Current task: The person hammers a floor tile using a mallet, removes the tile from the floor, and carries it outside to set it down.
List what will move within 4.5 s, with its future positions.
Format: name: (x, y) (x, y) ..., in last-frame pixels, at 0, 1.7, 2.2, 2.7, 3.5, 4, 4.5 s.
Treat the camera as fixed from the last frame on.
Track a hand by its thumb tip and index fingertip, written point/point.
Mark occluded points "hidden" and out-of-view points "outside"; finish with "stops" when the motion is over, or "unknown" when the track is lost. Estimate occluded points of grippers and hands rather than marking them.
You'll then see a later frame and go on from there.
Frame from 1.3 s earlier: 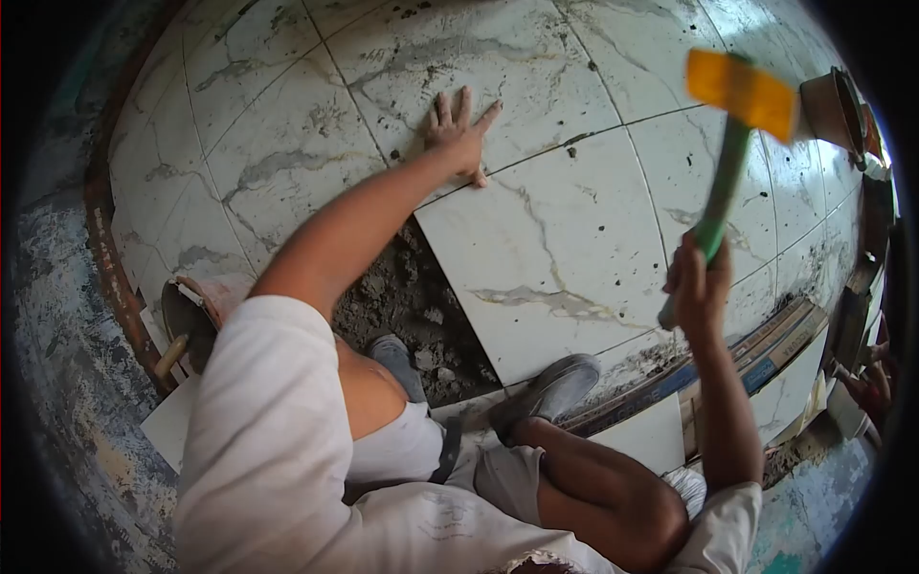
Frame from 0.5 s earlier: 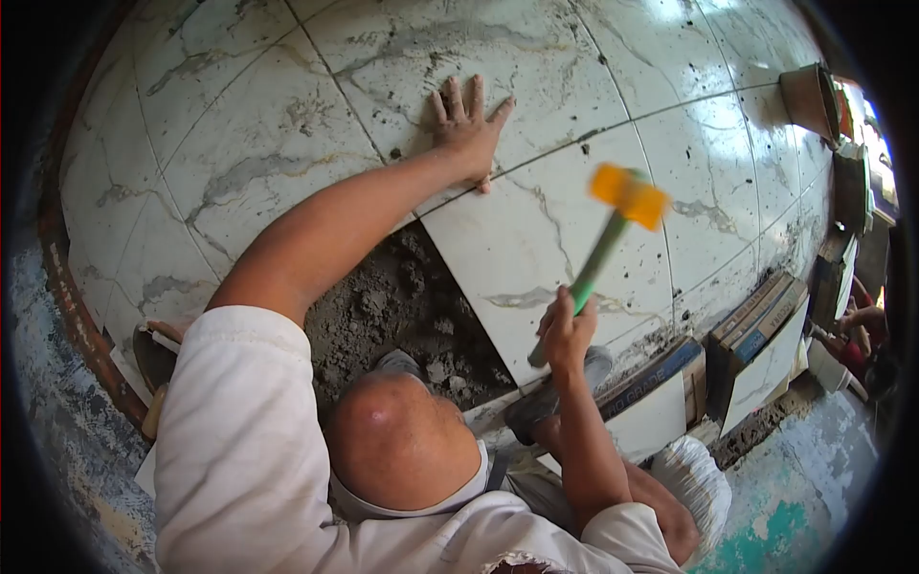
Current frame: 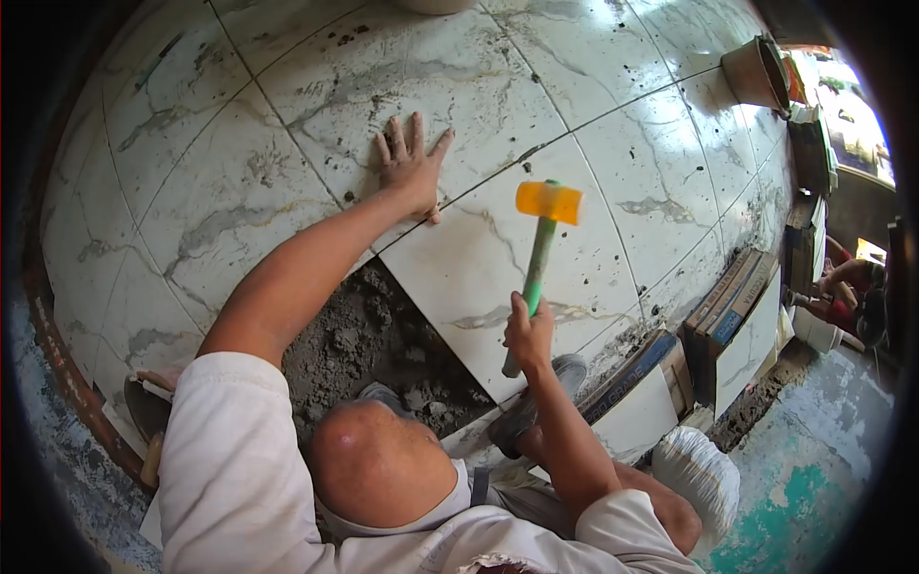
mallet with orange head and green handle: (544, 237) (605, 210) (579, 206) (539, 249) (530, 263) (533, 258) (562, 264)
right hand: (515, 295)/(515, 302) (557, 247)/(560, 258) (557, 246)/(561, 254) (528, 297)/(528, 305) (505, 321)/(506, 330) (514, 317)/(518, 322) (545, 309)/(544, 319)

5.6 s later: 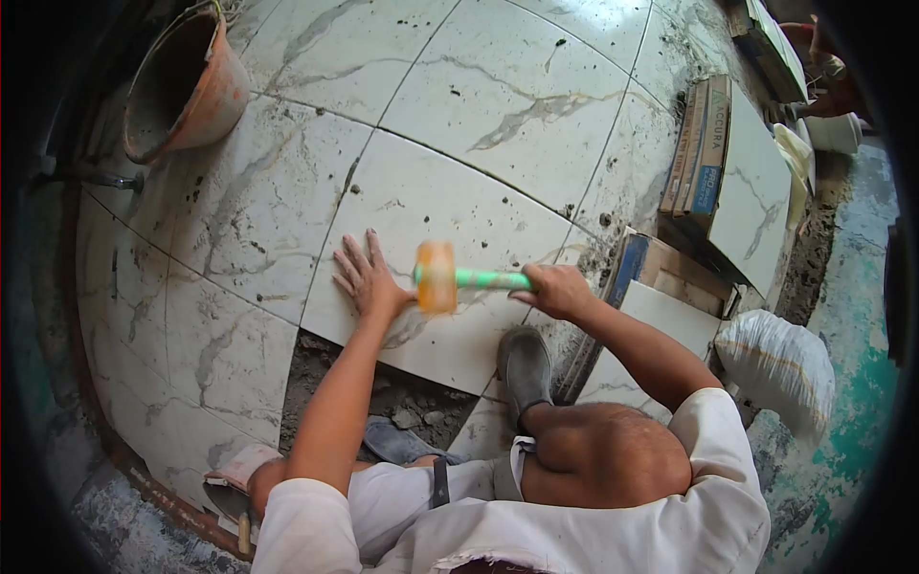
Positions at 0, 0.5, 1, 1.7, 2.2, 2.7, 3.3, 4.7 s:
mallet with orange head and green handle: (468, 278) (483, 254) (495, 258) (555, 245) (566, 243) (525, 240) (523, 242) (537, 247)
right hand: (514, 291)/(535, 277) (523, 271)/(542, 260) (529, 285)/(543, 277) (559, 291)/(560, 303) (554, 289)/(555, 300) (550, 287)/(565, 288) (569, 240)/(583, 226) (576, 248)/(593, 232)

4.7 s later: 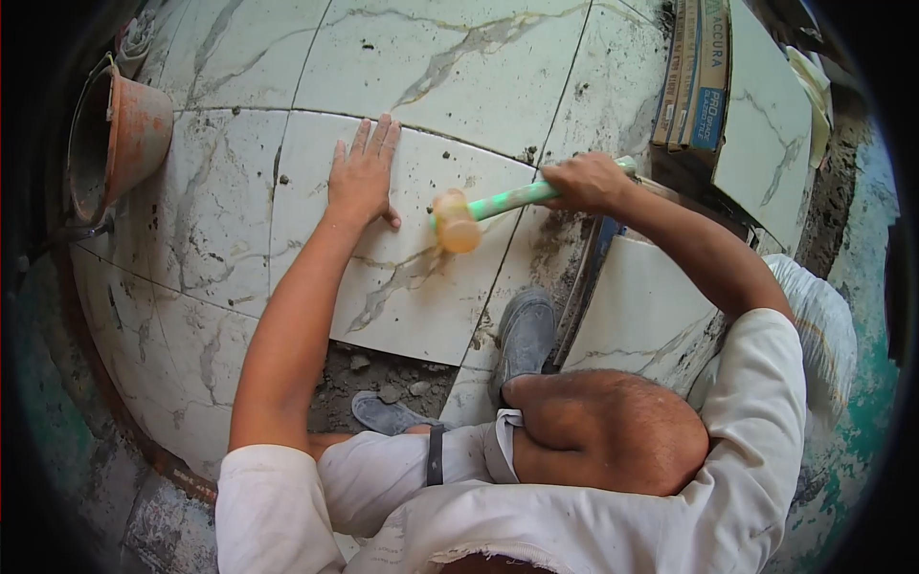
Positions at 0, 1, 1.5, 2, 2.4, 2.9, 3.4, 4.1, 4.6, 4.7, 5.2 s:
mallet with orange head and green handle: (488, 207) (501, 218) (359, 218) (349, 188) (371, 192) (341, 120) (337, 174) (349, 150) (358, 171) (353, 182) (377, 208)
left hand: (388, 216)/(390, 124) (410, 165)/(376, 108) (366, 302)/(293, 289) (296, 224)/(252, 227) unknown
right hand: (537, 203)/(559, 180) (493, 275)/(506, 270) (396, 273)/(408, 269) (373, 253)/(390, 255) (396, 247)/(411, 248) (365, 206)/(383, 208) (372, 213)/(387, 199) (384, 183)/(396, 168) (396, 209)/(415, 193) (385, 221)/(400, 202) (419, 248)/(432, 232)

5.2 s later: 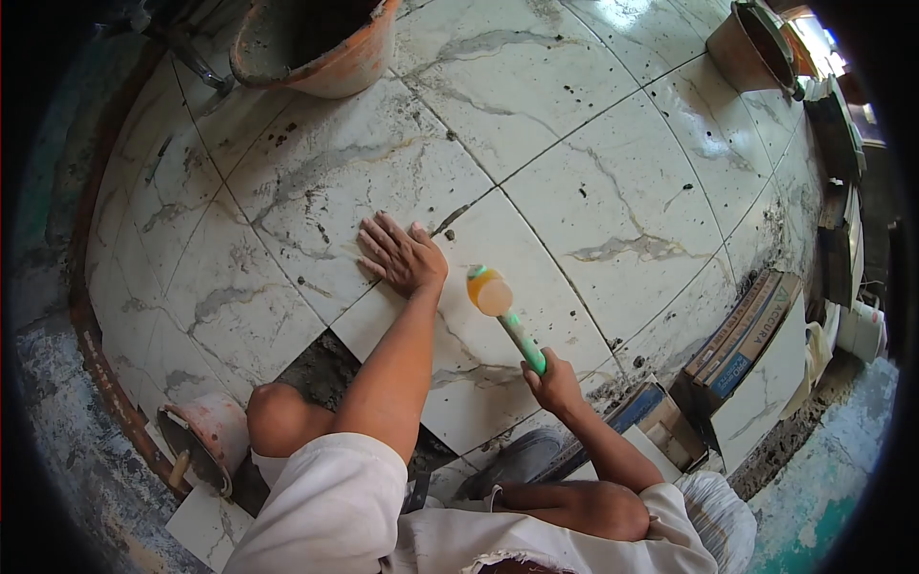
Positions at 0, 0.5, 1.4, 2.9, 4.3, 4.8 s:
mallet with orange head and green handle: (507, 317) (501, 333) (511, 355) (466, 361) (498, 353) (507, 354)
right hand: (521, 369)/(536, 363) (521, 385)/(533, 376) (526, 401)/(537, 392) (477, 398)/(488, 387) (511, 393)/(520, 384) (525, 399)/(533, 388)

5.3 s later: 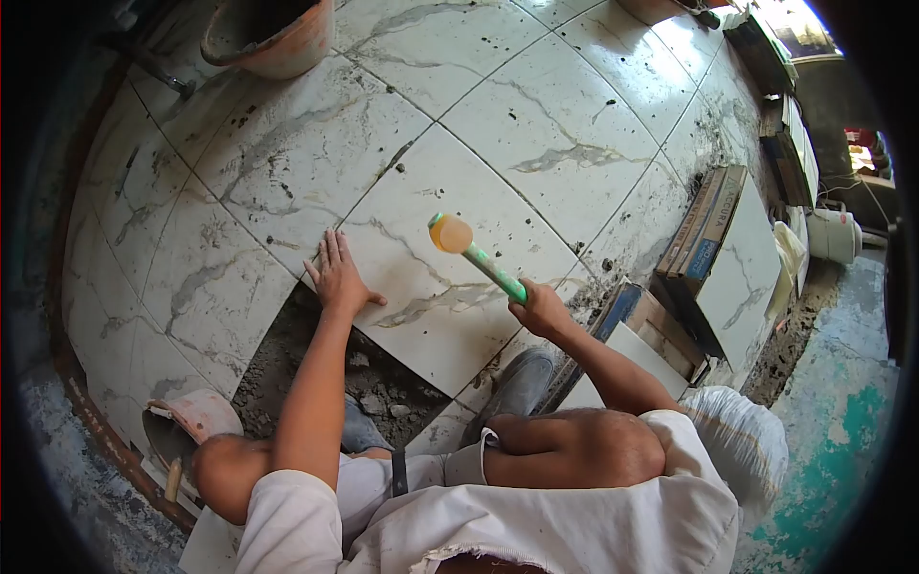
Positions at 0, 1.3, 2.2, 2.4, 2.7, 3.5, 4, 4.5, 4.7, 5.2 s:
mallet with orange head and green handle: (475, 255) (642, 191) (528, 305) (544, 275) (539, 278) (510, 306) (505, 302) (509, 297) (508, 296) (536, 307)
left hand: (381, 303)/(337, 233) (450, 222)/(508, 202) (511, 240)/(545, 209) (522, 242)/(552, 213) (523, 242)/(553, 214) unknown
right hand: (511, 304)/(520, 295) (631, 239)/(638, 244) (484, 285)/(469, 298) (485, 275)/(474, 291) (482, 275)/(471, 289) (463, 305)/(450, 316) (460, 307)/(450, 319) (465, 305)/(455, 318) (467, 305)/(457, 320) (500, 306)/(487, 319)

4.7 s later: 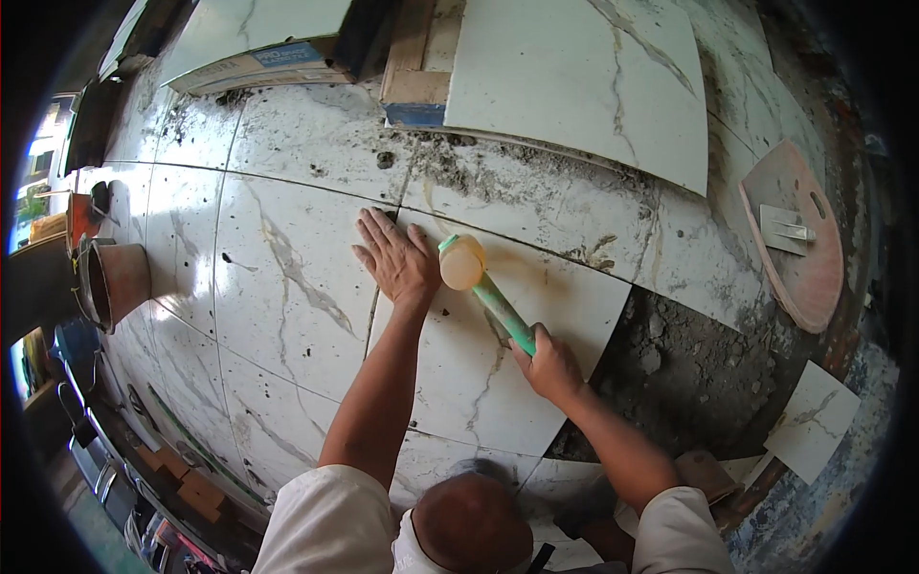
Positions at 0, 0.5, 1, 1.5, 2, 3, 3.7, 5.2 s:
mallet with orange head and green handle: (484, 288) (479, 276) (524, 275) (465, 241) (467, 276) (457, 294) (471, 385) (480, 337)
left hand: (412, 226)/(370, 210) (401, 234)/(363, 215) (427, 260)/(397, 225) (423, 327)/(397, 242) (423, 326)/(397, 241) (390, 320)/(400, 241) (381, 319)/(403, 243) (381, 320)/(400, 240)
right hand: (512, 346)/(532, 344) (495, 342)/(518, 339) (500, 368)/(522, 361) (479, 329)/(502, 325) (492, 330)/(512, 327) (483, 368)/(503, 363) (464, 446)/(474, 442) (489, 398)/(500, 404)

